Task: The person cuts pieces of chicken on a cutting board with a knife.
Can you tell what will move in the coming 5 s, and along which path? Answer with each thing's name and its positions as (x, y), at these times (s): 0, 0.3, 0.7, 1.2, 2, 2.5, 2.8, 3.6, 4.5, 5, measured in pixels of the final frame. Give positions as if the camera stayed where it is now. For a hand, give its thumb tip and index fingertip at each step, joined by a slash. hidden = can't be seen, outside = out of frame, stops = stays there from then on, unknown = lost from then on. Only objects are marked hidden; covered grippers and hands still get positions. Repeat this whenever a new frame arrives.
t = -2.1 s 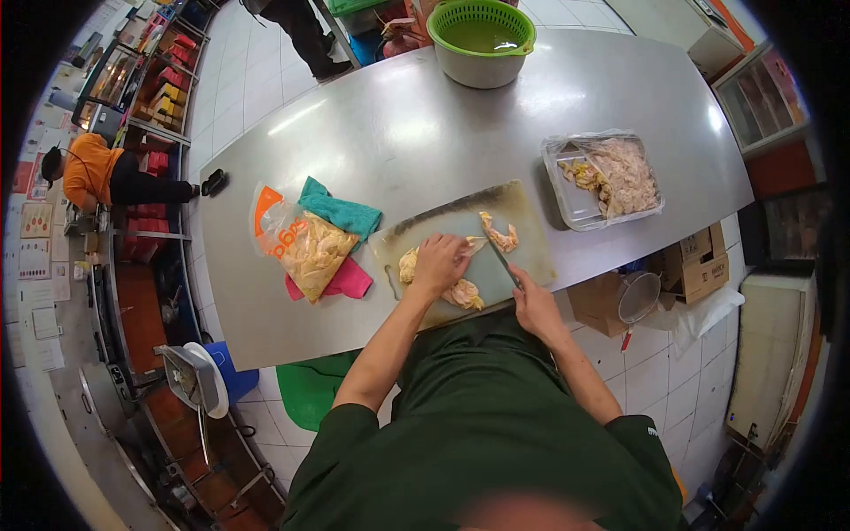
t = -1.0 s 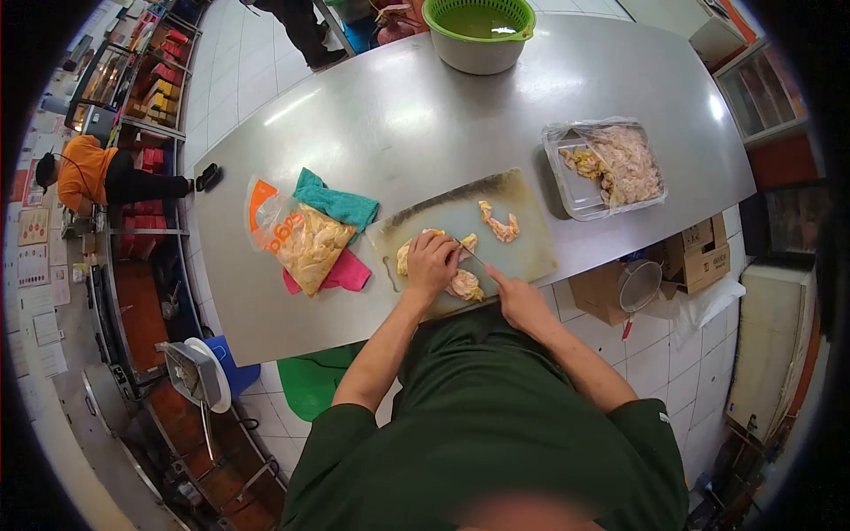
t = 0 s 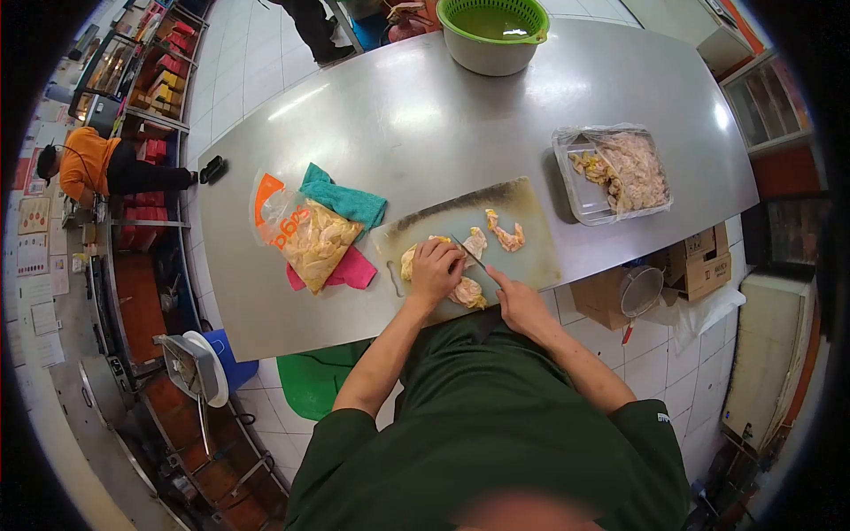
kitchen knife: (478, 262) (470, 257) (497, 277) (496, 277) (483, 261) (493, 273) (499, 259) (491, 277) (505, 290) (489, 278)
pale pink chicken piece: (445, 248) (445, 249) (458, 255) (455, 250) (456, 248) (456, 249) (451, 256) (473, 247) stops
left hand: (462, 260)/(460, 255) (462, 261)/(460, 256) (457, 255)/(455, 243) (452, 242)/(446, 226) (464, 260)/(460, 253) (459, 255)/(454, 252) (456, 242)/(454, 235) (463, 263)/(459, 253) (461, 268)/(457, 264) (465, 271)/(459, 266)
right hand: (500, 294)/(492, 268) (490, 286)/(481, 260) (521, 307)/(511, 281) (514, 303)/(506, 276) (500, 294)/(493, 267) (518, 305)/(508, 280) (513, 288)/(507, 261) (512, 303)/(505, 276) (533, 320)/(522, 296) (510, 306)/(502, 281)

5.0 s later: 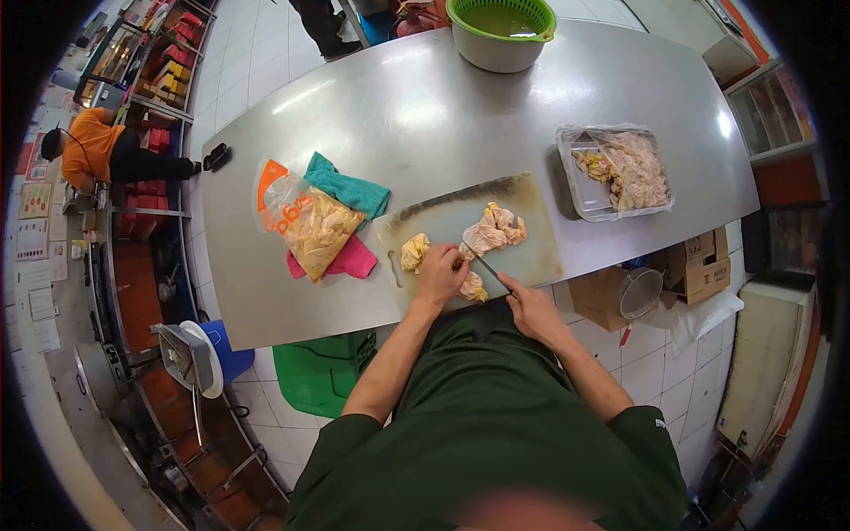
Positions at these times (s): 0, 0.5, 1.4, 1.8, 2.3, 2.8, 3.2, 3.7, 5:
kitchen knife: (490, 269) (468, 254) (539, 261) (519, 267) (512, 263) (510, 259) (498, 258) (467, 247) (515, 256)
pale pink chicken piece: (474, 240) (476, 239) (502, 235) (478, 240) (465, 230) (457, 240) (462, 245) (458, 241) (463, 249)
left hand: (466, 262)/(461, 257) (465, 261)/(461, 258) (507, 222)/(504, 215) (471, 248)/(464, 244) (470, 227)/(456, 220) (445, 239)/(431, 225) (463, 263)/(459, 253) (464, 256)/(463, 250) (451, 251)/(445, 238)
right hand: (511, 299)/(503, 273) (491, 286)/(483, 258) (551, 298)/(552, 271) (534, 295)/(531, 269) (527, 290)/(524, 263) (521, 285)/(519, 259) (512, 287)/(506, 260) (487, 275)/(478, 249) (525, 286)/(522, 259)

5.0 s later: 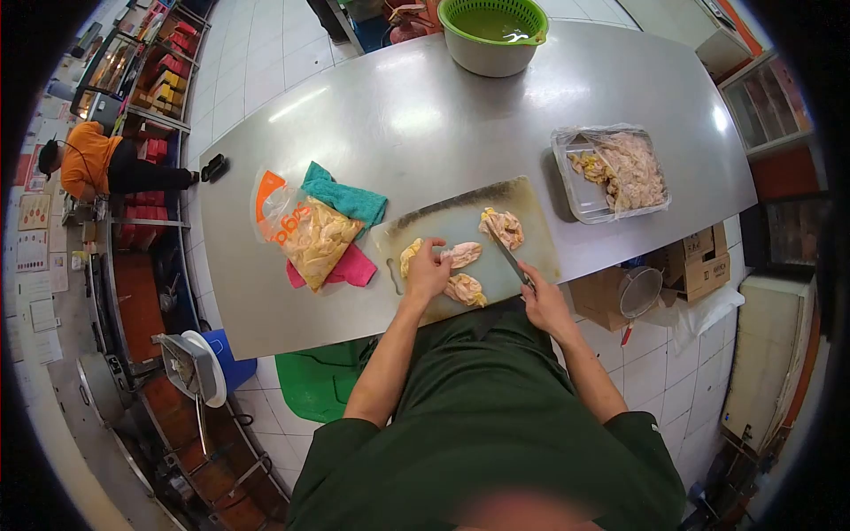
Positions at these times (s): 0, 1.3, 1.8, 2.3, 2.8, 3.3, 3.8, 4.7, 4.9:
kitchen knife: (513, 260) (477, 250) (457, 237) (500, 264) (508, 265) (486, 268) (459, 244) (574, 260) (584, 260)
pale pink chicken piece: (461, 255) (451, 239) (450, 238) (449, 249) (478, 249) (469, 246) (466, 243) hidden hidden
left hand: (450, 257)/(443, 244) (463, 252)/(461, 246) (461, 253)/(460, 246) (450, 246)/(447, 236) (482, 243)/(474, 239) (461, 259)/(455, 245) (461, 256)/(459, 253) (526, 242)/(511, 213) (524, 238)/(519, 226)
right hand: (523, 290)/(520, 264) (496, 278)/(485, 251) (479, 260)/(466, 237) (519, 292)/(512, 265) (518, 289)/(515, 260) (505, 298)/(497, 270) (479, 273)/(471, 245) (579, 290)/(582, 262) (588, 290)/(592, 263)

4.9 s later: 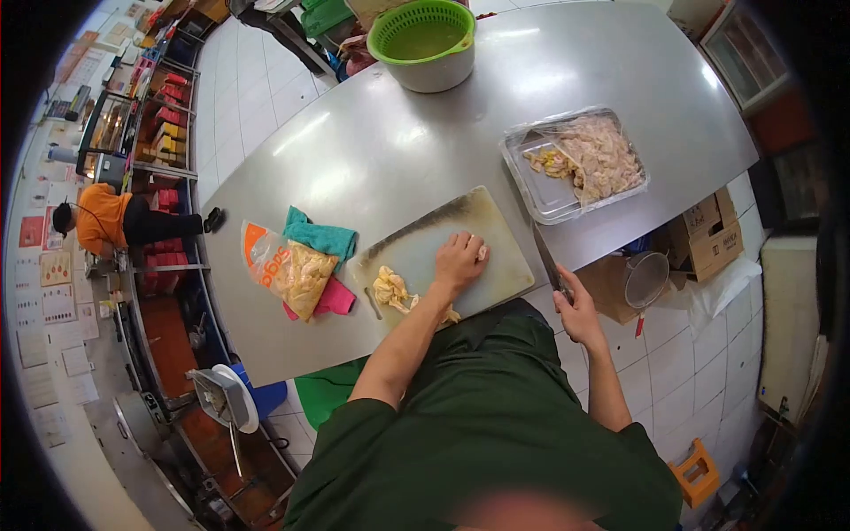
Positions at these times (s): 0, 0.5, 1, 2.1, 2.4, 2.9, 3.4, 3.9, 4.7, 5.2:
kitchen knife: (549, 264) (602, 251) (622, 257) (501, 266) (470, 280) (447, 297) (461, 303) (457, 284) (465, 275) (440, 256)
pink and yellow chicken piece: (448, 315) (448, 315) (448, 315) (453, 235) (449, 238) (448, 239) (450, 238) (450, 235) stops
bunch of cut chicken bits: (470, 250) (391, 174) (554, 189) stops
left hand: (486, 251)/(478, 239) (370, 150)/(395, 162) (506, 220)/(494, 195) (453, 279)/(451, 256) (426, 300)/(422, 288) (430, 298)/(426, 294) (423, 300)/(419, 295) (439, 281)/(436, 276) (435, 275)/(429, 273) (441, 266)/(439, 261)
right hand: (556, 296)/(558, 265) (606, 285)/(610, 256) (620, 287)/(625, 259) (518, 292)/(513, 261) (488, 307)/(476, 282) (475, 319)/(456, 297) (499, 322)/(481, 301) (486, 306)/(468, 284) (491, 299)/(475, 274) (463, 278)/(449, 255)

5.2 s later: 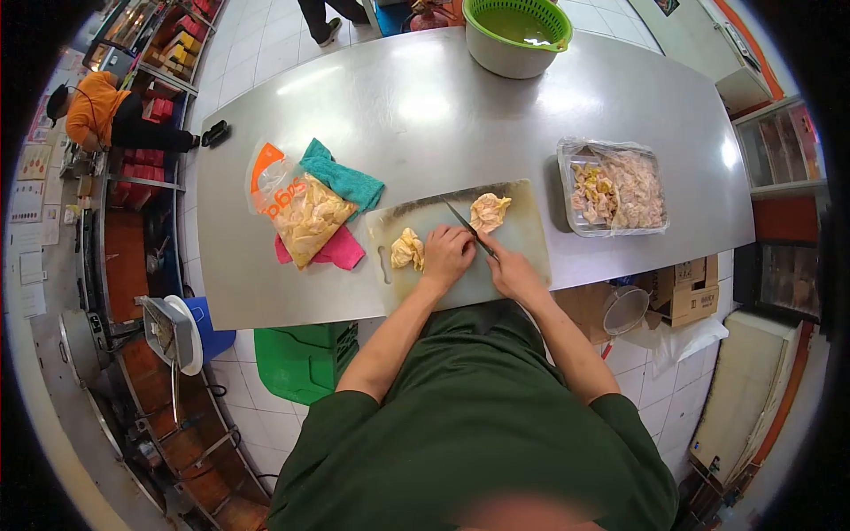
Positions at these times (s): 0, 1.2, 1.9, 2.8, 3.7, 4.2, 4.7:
kitchen knife: (475, 235) (523, 260) (520, 264) (507, 272) (504, 257) (505, 245) (520, 262)
pink and yellow chicken piece: (487, 214) (493, 227) (481, 242) (481, 242) (476, 244) (475, 245) (494, 245)
left hand: (471, 244)/(471, 240) (498, 225)/(480, 225) (473, 258)/(470, 244) (483, 254)/(482, 248) (480, 257)/(477, 254) (478, 245)/(470, 237) (490, 251)/(487, 242)
right hand: (493, 263)/(485, 236) (531, 294)/(535, 265) (526, 296)/(527, 267) (520, 303)/(516, 275) (514, 288)/(514, 258) (509, 269)/(512, 240) (526, 293)/(528, 263)

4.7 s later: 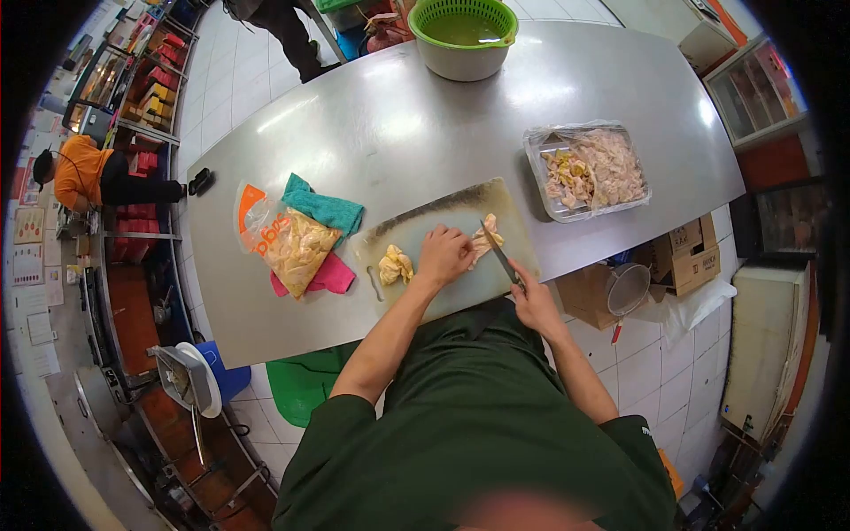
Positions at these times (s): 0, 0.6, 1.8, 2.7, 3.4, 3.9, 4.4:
kitchen knife: (503, 259) (472, 241) (493, 263) (493, 286) (466, 262) (492, 268) (486, 269)
pink and yellow chicken piece: (475, 247) (465, 245) (457, 254) (455, 257) (445, 259) stops
left hand: (473, 253)/(469, 245) (468, 257)/(466, 252) (455, 265)/(447, 261) (454, 268)/(451, 262) (448, 273)/(448, 264) (442, 255)/(441, 249) (447, 250)/(439, 241)
right hand: (515, 288)/(512, 259) (491, 270)/(482, 244) (507, 294)/(501, 266) (517, 313)/(505, 286) (485, 289)/(475, 262) (508, 295)/(501, 267) (499, 294)/(494, 266)

